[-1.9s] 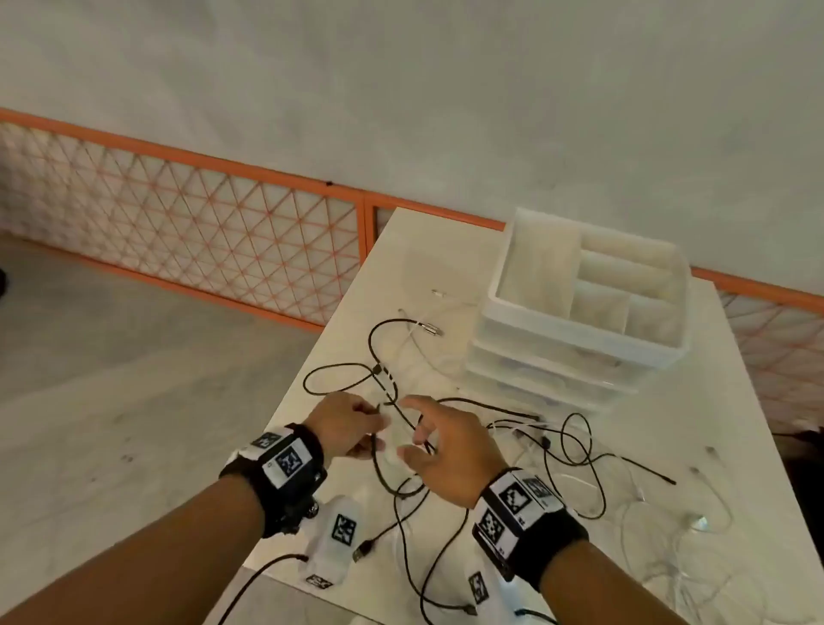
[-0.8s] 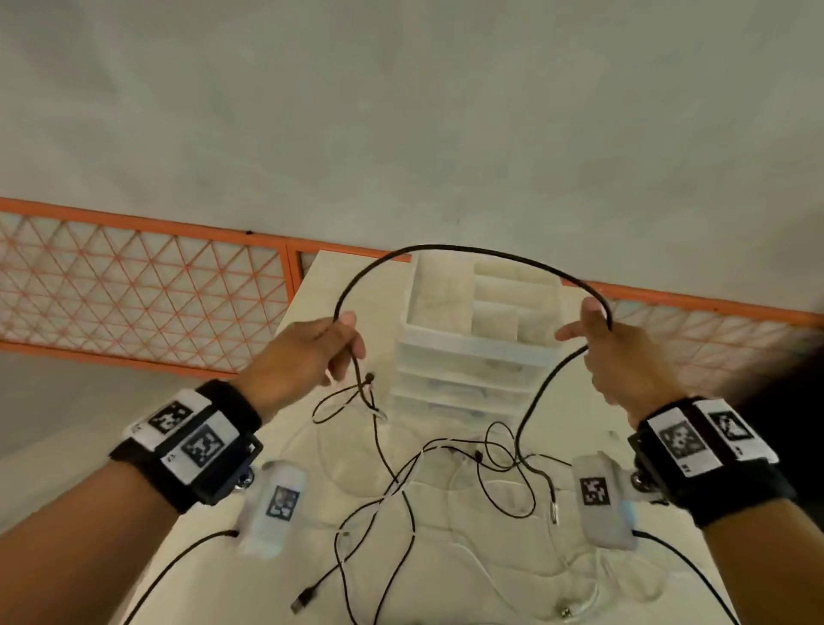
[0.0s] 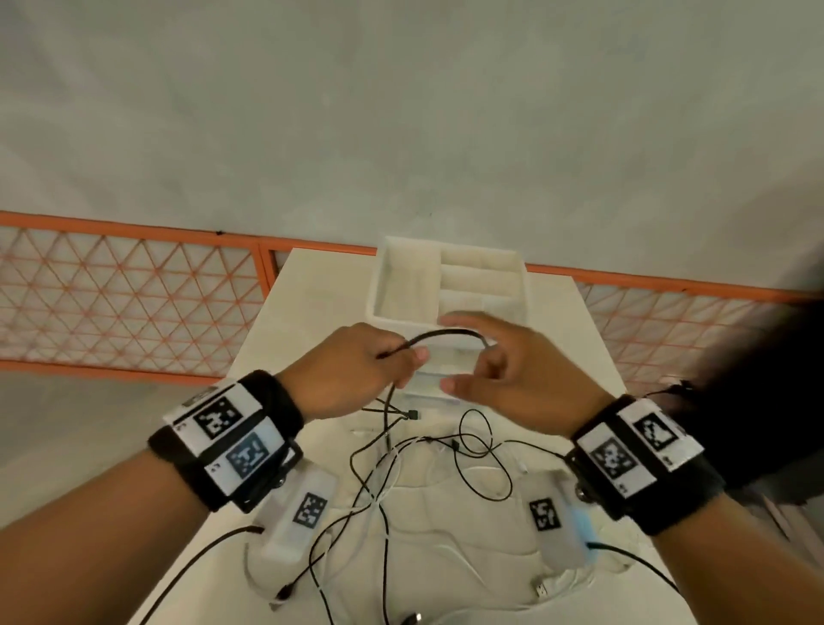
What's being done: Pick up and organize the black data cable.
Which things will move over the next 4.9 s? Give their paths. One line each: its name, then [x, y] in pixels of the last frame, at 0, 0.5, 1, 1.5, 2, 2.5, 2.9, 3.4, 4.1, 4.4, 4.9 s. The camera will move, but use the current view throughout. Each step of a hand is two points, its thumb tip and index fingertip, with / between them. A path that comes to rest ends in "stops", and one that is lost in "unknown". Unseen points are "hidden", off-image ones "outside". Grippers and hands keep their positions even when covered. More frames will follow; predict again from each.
black data cables: [438, 332] [433, 384] [461, 381] [420, 383] [403, 383] [411, 355] [409, 374] [423, 364] [416, 376] [425, 357] [414, 374]
left hand: [426, 346]/[396, 387] [359, 395]/[338, 430] [372, 417]/[374, 444] [367, 388]/[372, 412] [322, 363]/[331, 380] [387, 309]/[387, 328] [353, 315]/[358, 335] [389, 319]/[404, 342] [351, 320]/[341, 351] [327, 268]/[331, 303] [367, 339]/[371, 364]
right hand: [445, 377]/[438, 338] [540, 403]/[543, 402] [549, 325]/[578, 296] [409, 451]/[416, 412] [460, 340]/[454, 328] [455, 334]/[437, 321] [493, 333]/[492, 297] [405, 347]/[398, 369] [555, 262]/[547, 268] [539, 306]/[554, 328] [589, 269]/[604, 266]

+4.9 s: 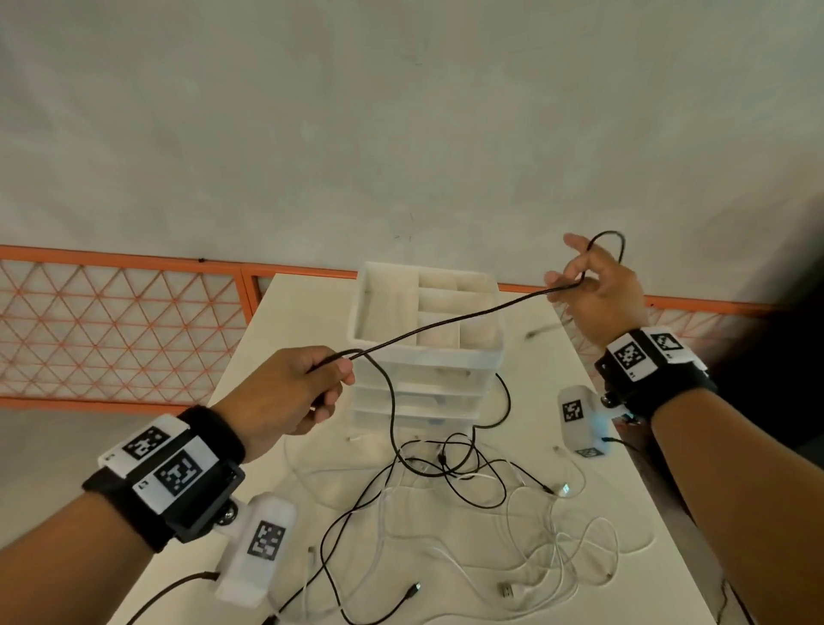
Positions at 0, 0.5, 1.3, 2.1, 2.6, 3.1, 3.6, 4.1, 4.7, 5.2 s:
black data cables: [393, 393] [440, 428] [444, 398] [412, 386] [428, 375] [426, 390] [439, 376] [414, 425] [411, 422] [419, 421]
left hand: [347, 361]/[351, 385] [397, 386]/[373, 412] [353, 462]/[362, 481] [324, 388]/[338, 399] [375, 353]/[380, 375] [329, 349]/[338, 367] [440, 356]/[437, 362] [308, 402]/[307, 416] [289, 418]/[285, 440] [323, 387]/[317, 416]
right hand: [554, 290]/[566, 286] [476, 428]/[472, 367] [535, 361]/[525, 350] [442, 416]/[433, 419] [444, 387]/[445, 402] [500, 349]/[505, 366] [436, 302]/[437, 343] [547, 309]/[540, 316] [570, 257]/[547, 284] [562, 262]/[533, 305]

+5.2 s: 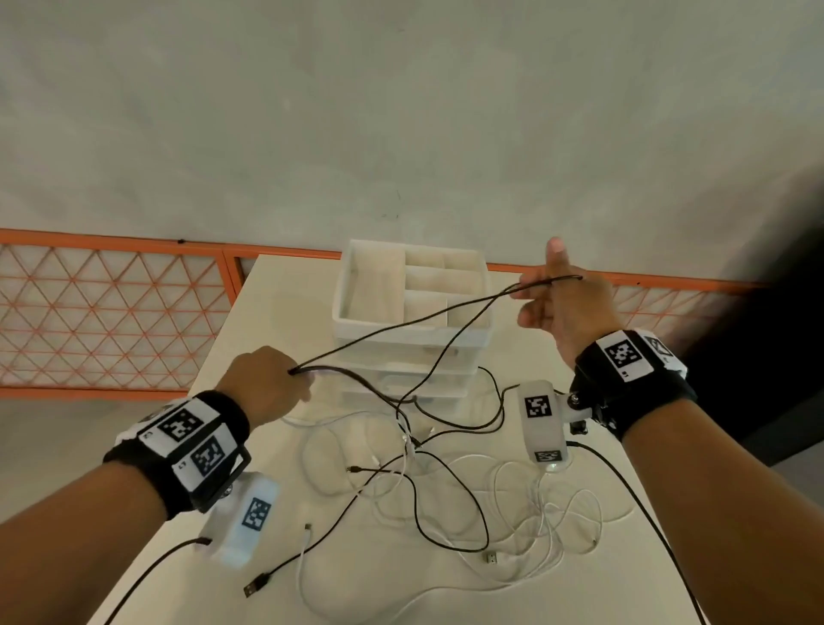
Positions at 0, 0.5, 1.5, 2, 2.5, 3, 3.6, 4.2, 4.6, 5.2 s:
black data cables: [406, 399] [429, 371] [423, 376] [437, 367] [443, 381] [435, 415] [391, 419] [414, 353] [444, 367] [436, 368]
left hand: [307, 367]/[303, 396] [381, 387]/[390, 408] [339, 323]/[356, 348] [395, 349]/[412, 371] [326, 444]/[337, 464] [316, 412]/[335, 421] [298, 384]/[300, 403] [387, 338]/[388, 354] [386, 374]/[387, 391] [382, 336]/[385, 358]
right hand: [550, 235]/[521, 281] [570, 195]/[523, 226] [544, 270]/[549, 221] [429, 377]/[426, 348] [513, 321]/[518, 315] [462, 506]/[476, 494] [380, 507]/[403, 488] [421, 307]/[407, 268] [561, 302]/[548, 272] [528, 263]/[522, 271]

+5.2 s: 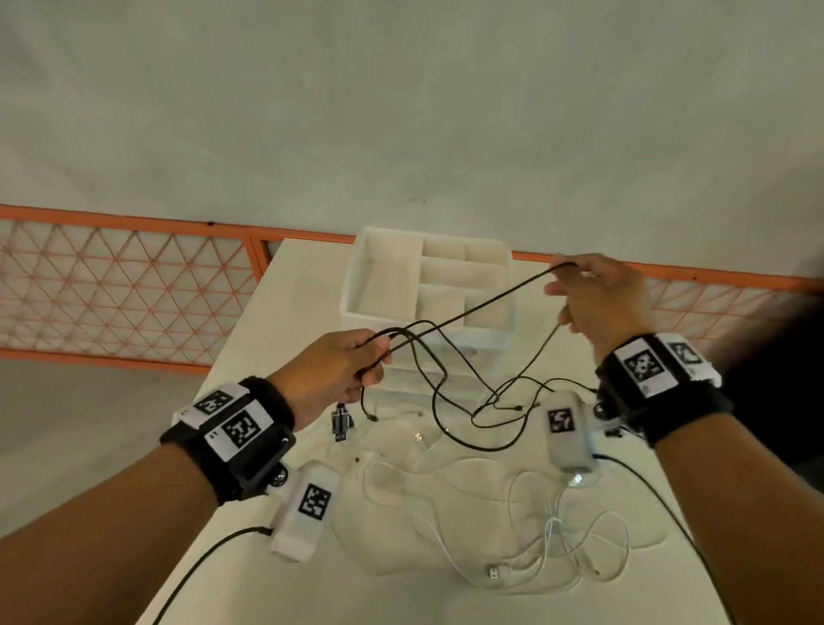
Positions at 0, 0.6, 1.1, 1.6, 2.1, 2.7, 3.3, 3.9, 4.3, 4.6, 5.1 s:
black data cables: [444, 374] [446, 401] [443, 397] [438, 419] [441, 411] [429, 410] [402, 373] [412, 400] [419, 417] [426, 369] [459, 388]
white data cables: [502, 528] [502, 528] [502, 528] [502, 528] [502, 528] [502, 528] [375, 374] [401, 328] [383, 353] [406, 384] [480, 386]
left hand: [387, 336]/[388, 361] [348, 342]/[365, 372] [386, 359]/[355, 403] [332, 454]/[346, 471] [334, 403]/[340, 416] [338, 403]/[349, 412] [359, 348]/[352, 369] [305, 314]/[300, 348] [327, 335]/[346, 358] [396, 357]/[407, 382] [340, 434]/[358, 446]
right hand: [557, 259]/[550, 268] [558, 355]/[544, 331] [467, 431]/[481, 443] [493, 449]/[492, 417] [438, 482]/[445, 480] [436, 479]/[437, 475] [432, 378]/[440, 383] [556, 306]/[558, 328] [566, 365]/[563, 338] [397, 404]/[398, 361] [556, 335]/[547, 329]

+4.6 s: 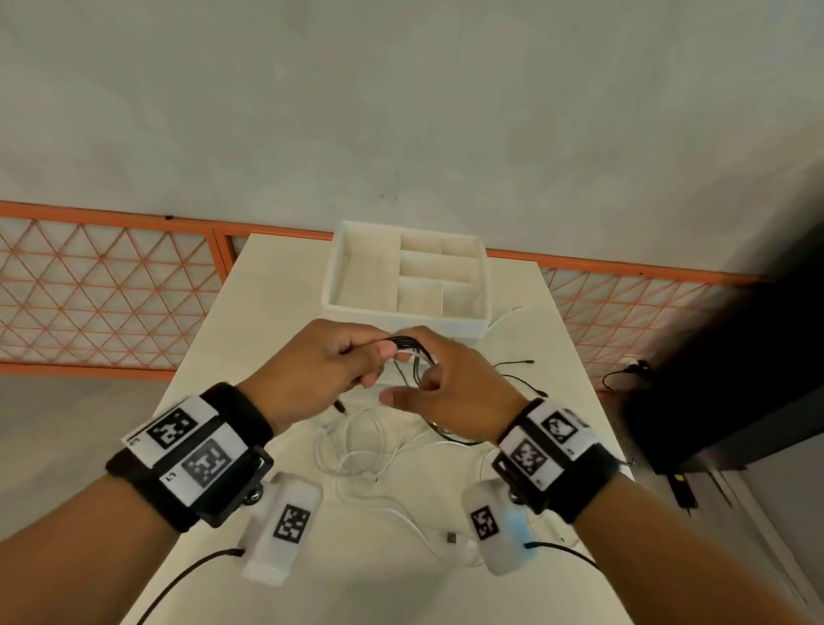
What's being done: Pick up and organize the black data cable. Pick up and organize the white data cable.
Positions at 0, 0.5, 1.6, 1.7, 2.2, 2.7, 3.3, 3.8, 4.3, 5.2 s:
black data cables: [415, 354] [441, 374] [411, 386] [414, 387] [426, 370] [426, 360] [420, 427] [394, 348] [415, 404] [409, 395]
white data cables: [409, 361] [466, 366] [383, 384] [398, 392] [411, 372] [415, 342] [408, 374] [404, 380] [409, 408] [410, 412]
left hand: [388, 343]/[397, 367] [328, 423]/[346, 434] [358, 375]/[359, 393] [356, 369]/[347, 393] [377, 356]/[363, 358] [374, 286]/[374, 305] [336, 382]/[332, 400] [401, 356]/[385, 371] [351, 346]/[351, 364] [316, 451]/[317, 469]
right hand: [386, 389]/[385, 349] [528, 323]/[521, 317] [423, 339]/[398, 343] [471, 290]/[448, 281] [454, 276]/[436, 284] [440, 286]/[415, 290] [566, 260]/[546, 246] [391, 386]/[404, 395] [486, 360]/[490, 371] [483, 365]/[475, 356]

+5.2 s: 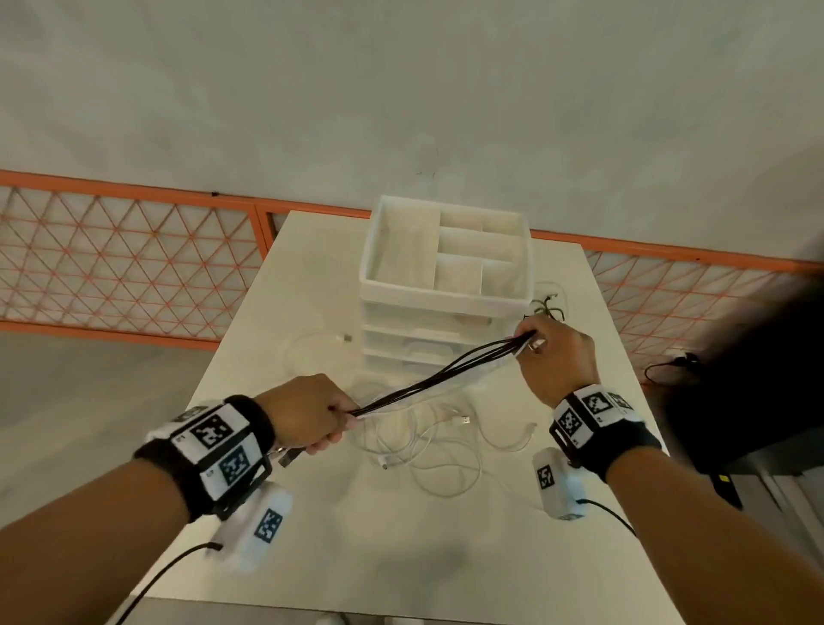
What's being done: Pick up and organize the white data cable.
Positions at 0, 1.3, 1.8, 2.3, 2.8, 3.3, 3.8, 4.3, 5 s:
black data cables: [444, 374] [454, 374] [454, 384] [452, 387] [452, 397] [456, 395] [432, 386] [449, 393] [443, 372]
white data cables: [444, 390] [448, 365] [454, 371] [452, 394] [452, 391] [456, 407] [432, 392] [456, 399] [428, 366]
left hand: [351, 422]/[352, 440] [388, 337]/[377, 362] [410, 360]/[397, 364] [365, 304]/[368, 341] [353, 335]/[347, 366] [388, 345]/[397, 366] [375, 409]/[387, 429] [354, 422]/[346, 427] [358, 340]/[372, 366]
right hand: [522, 347]/[513, 337] [517, 322]/[520, 346] [495, 340]/[496, 358] [549, 310]/[546, 335] [574, 329]/[569, 312] [506, 342]/[507, 305] [472, 370]/[461, 367] [430, 471]/[412, 441] [520, 250]/[516, 290]

